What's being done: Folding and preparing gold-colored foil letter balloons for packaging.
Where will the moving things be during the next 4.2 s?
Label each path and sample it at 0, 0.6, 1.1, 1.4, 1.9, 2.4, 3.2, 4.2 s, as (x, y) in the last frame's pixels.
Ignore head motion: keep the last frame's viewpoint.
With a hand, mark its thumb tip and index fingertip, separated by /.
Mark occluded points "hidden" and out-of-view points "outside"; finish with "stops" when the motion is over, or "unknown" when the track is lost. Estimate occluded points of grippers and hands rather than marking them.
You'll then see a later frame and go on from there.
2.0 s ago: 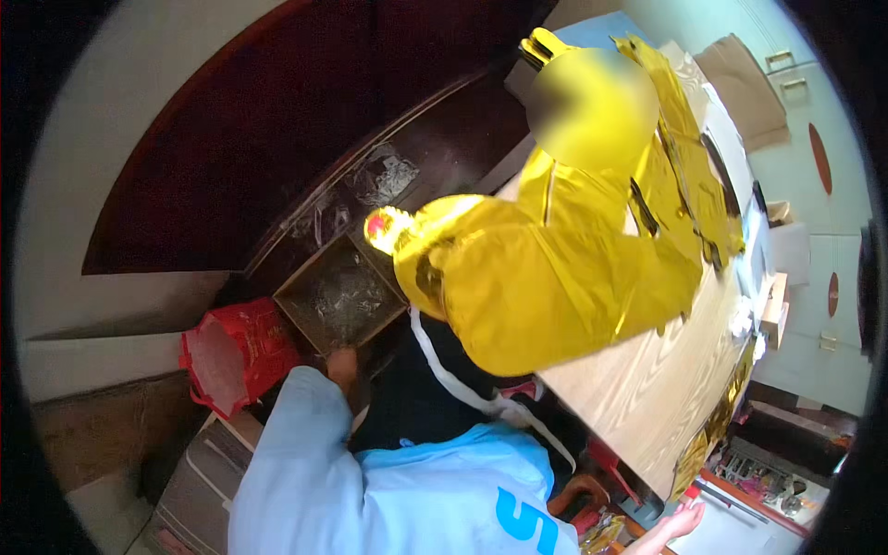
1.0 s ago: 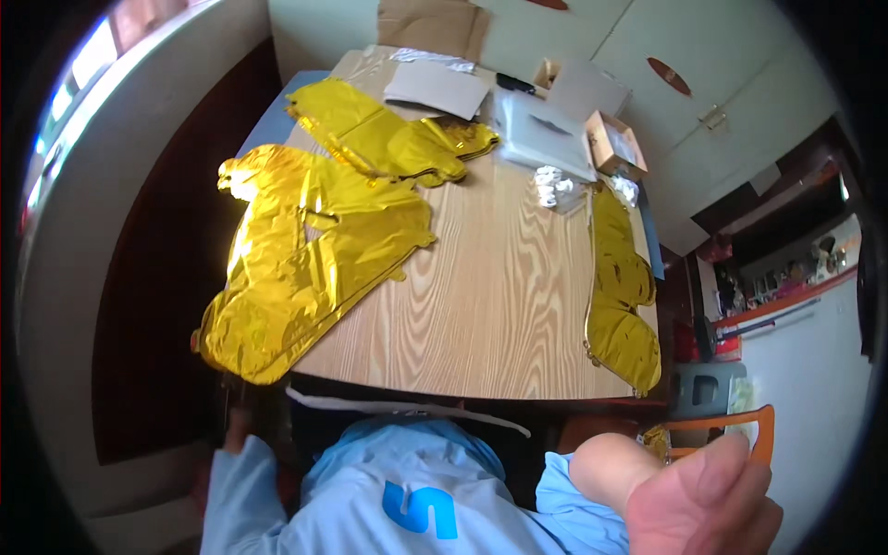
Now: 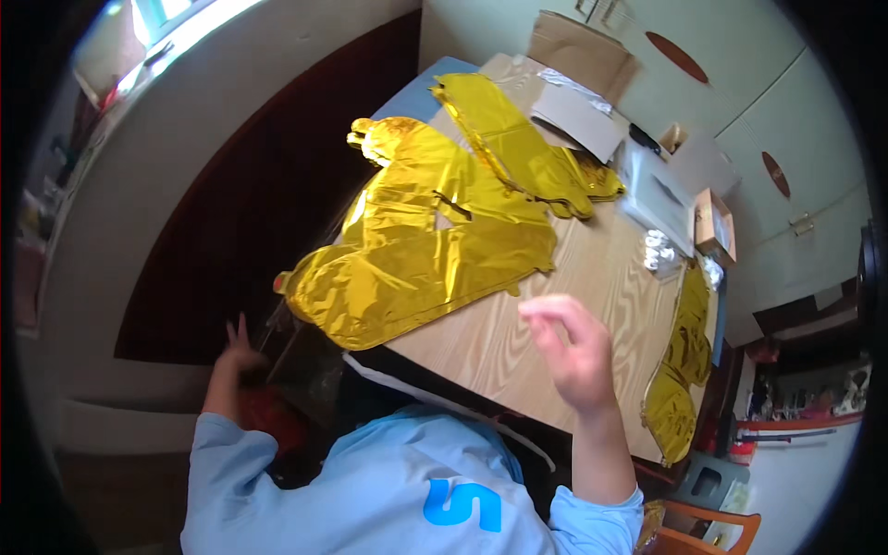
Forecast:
gold foil letter A balloon: (430, 239) (430, 239) (430, 239) (430, 239) (430, 235) (431, 238) (433, 234) (495, 128)
left hand: (265, 356)/(241, 317) (351, 307)/(352, 292) (332, 336)/(343, 323) (324, 324)/(337, 316) (326, 316)/(325, 310) (336, 339)/(351, 320) (327, 295)/(336, 290) (333, 187)/(341, 129)
right hand: (533, 322)/(529, 314) (426, 304)/(437, 288) (423, 311)/(433, 283) (427, 316)/(433, 286) (427, 321)/(434, 286) (418, 324)/(426, 288) (423, 322)/(430, 280) (529, 31)/(515, 33)

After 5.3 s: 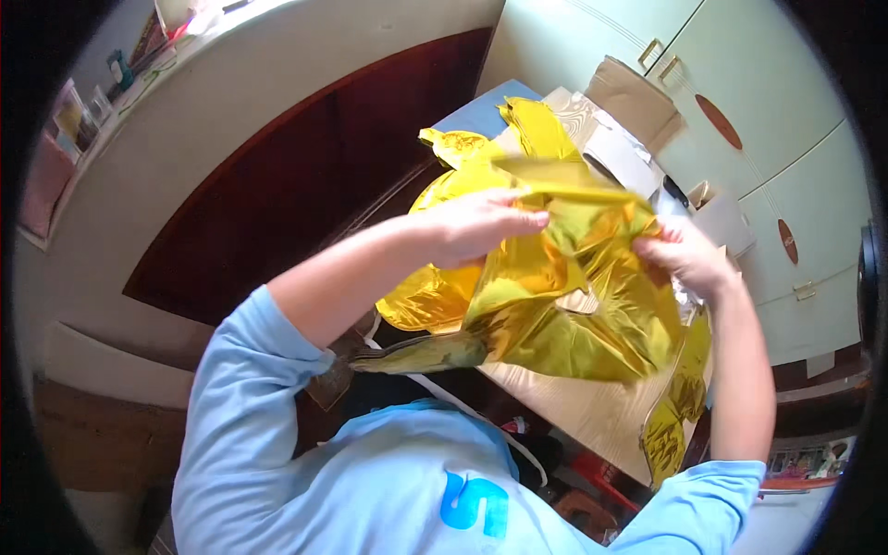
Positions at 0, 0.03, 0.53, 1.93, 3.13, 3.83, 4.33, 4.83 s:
gold foil letter A balloon: (569, 277) (571, 285) (550, 346) (567, 320) (479, 260) (488, 267) stops
left hand: (553, 220)/(534, 202) (552, 231)/(528, 209) (384, 309)/(399, 299) (395, 343)/(417, 313) (388, 278)/(381, 269) (392, 331)/(404, 320) (403, 304)/(397, 297) (413, 307)/(404, 290)
right hand: (638, 238)/(634, 238) (628, 253)/(629, 257) (613, 323)/(609, 311) (664, 275)/(654, 264) (532, 201)/(540, 193) (512, 322)/(526, 288) (442, 350)/(440, 330) (432, 346)/(435, 315)

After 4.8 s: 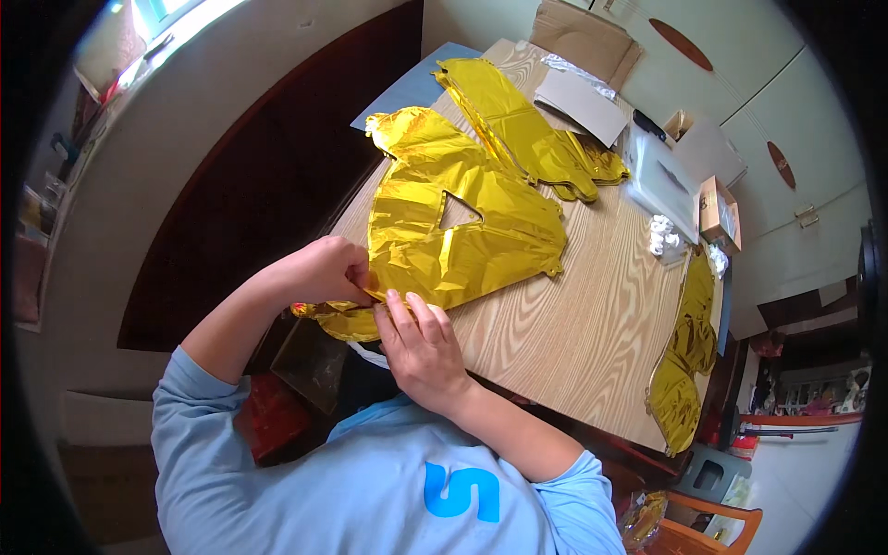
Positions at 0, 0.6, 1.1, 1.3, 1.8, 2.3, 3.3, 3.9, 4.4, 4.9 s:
gold foil letter A balloon: (447, 239) (448, 240) (445, 237) (449, 223) (468, 203) (457, 194) (379, 125) (210, 113) (529, 310) (583, 303)
left hand: (366, 302)/(353, 287) (363, 288)/(368, 278) (370, 252)/(363, 251) (369, 200)/(372, 201) (443, 262)/(486, 202) (468, 187)/(464, 175) (324, 82)/(328, 90) (201, 37)/(196, 34) (586, 298)/(581, 278) (569, 284)/(588, 241)
right hand: (391, 341)/(386, 307) (382, 335)/(380, 294) (374, 346)/(371, 319) (375, 344)/(377, 321) (459, 292)/(475, 264) (458, 297)/(484, 269) (485, 267)/(515, 230) (482, 264)/(512, 229) (630, 292)/(611, 289) (641, 398)/(650, 372)

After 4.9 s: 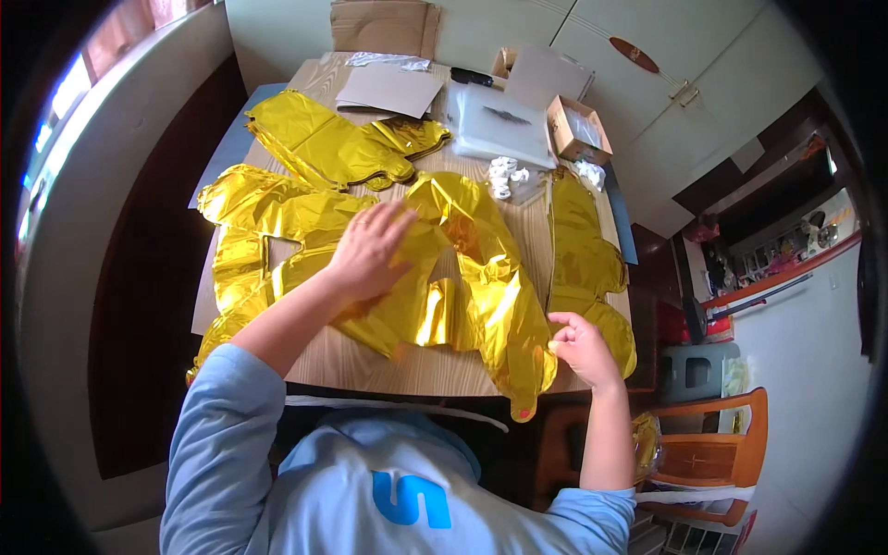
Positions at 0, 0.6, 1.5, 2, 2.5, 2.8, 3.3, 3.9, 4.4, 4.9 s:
gold foil letter A balloon: (451, 277) (446, 283) (437, 296) (482, 313) stops
gold foil letter L balloon: (586, 264) (586, 264) (586, 264) (586, 264) (586, 264) (586, 264) (578, 246) (583, 251) (579, 261) (588, 264)
left hand: (411, 269)/(414, 220) (364, 325)/(349, 299) (359, 324)/(352, 267) (424, 346)/(437, 301) (526, 278)/(532, 263) (556, 293)/(558, 275) (552, 293)/(557, 277) (566, 264)/(563, 250) (553, 249)/(554, 228) (553, 245)/(554, 219)
right hand: (547, 346)/(548, 316) (554, 343)/(547, 326) (547, 357)/(547, 341) (564, 299)/(581, 295) (577, 235)/(582, 242) (551, 195)/(569, 199) (573, 185)/(578, 189) (582, 192)/(582, 196) (564, 201)/(570, 205) (600, 205)/(598, 208)

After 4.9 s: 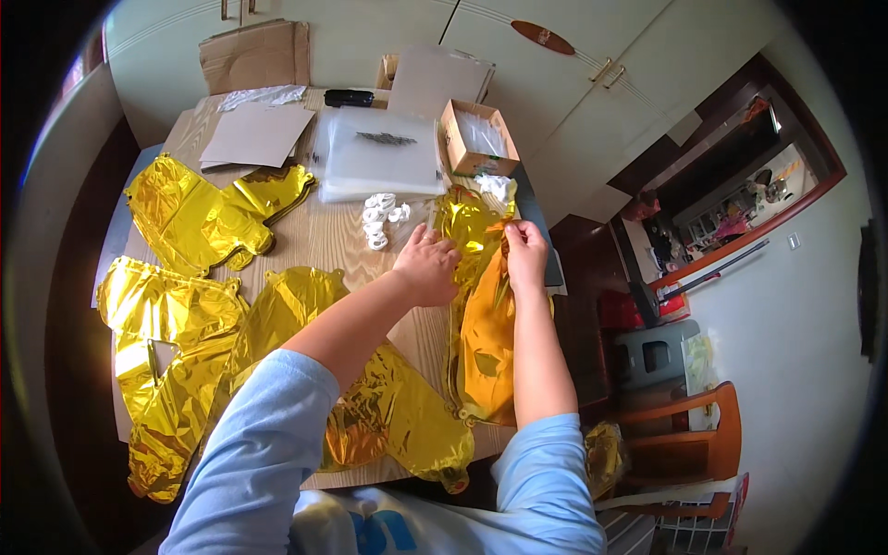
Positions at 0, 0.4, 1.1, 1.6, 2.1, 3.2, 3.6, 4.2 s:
gold foil letter L balloon: (488, 312) (496, 320) (543, 333) (598, 436) (647, 490) (332, 413) (341, 383) (315, 396)
left hand: (452, 285)/(453, 251) (512, 247)/(505, 227) (521, 272)/(521, 244) (472, 382)/(479, 320) (469, 381)/(479, 317) (263, 429)/(259, 401) (277, 453)/(278, 423) (268, 448)/(265, 416)
right hand: (508, 224)/(506, 227) (511, 235)/(512, 236) (592, 289)/(599, 286) (694, 478)/(682, 477) (769, 524)/(754, 536) (335, 266)/(335, 244) (346, 275)/(359, 241) (329, 320)/(347, 272)

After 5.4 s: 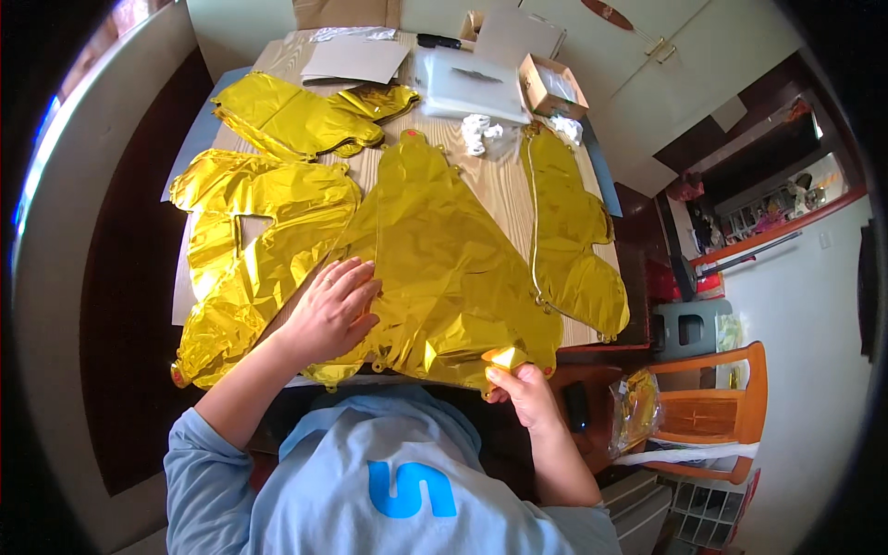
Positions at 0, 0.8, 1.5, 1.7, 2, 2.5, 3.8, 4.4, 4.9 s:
thin cardboard sheet: (355, 60) (355, 60) (355, 60) (355, 60) (355, 60) (355, 60) (355, 60) (351, 58) (497, 21)
left hand: (371, 318)/(378, 284) (374, 319)/(376, 278) (397, 300)/(402, 252) (397, 300)/(402, 254) (399, 301)/(402, 255) (400, 304)/(405, 257) (370, 153)/(374, 140) (363, 149)/(365, 148) (356, 147)/(360, 144)
right hand: (491, 369)/(485, 360) (498, 371)/(490, 365) (504, 375)/(498, 379) (506, 378)/(499, 383) (535, 363)/(545, 383) (504, 228)/(503, 222) (414, 129)/(418, 120) (376, 83)/(378, 85) (546, 48)/(538, 32)

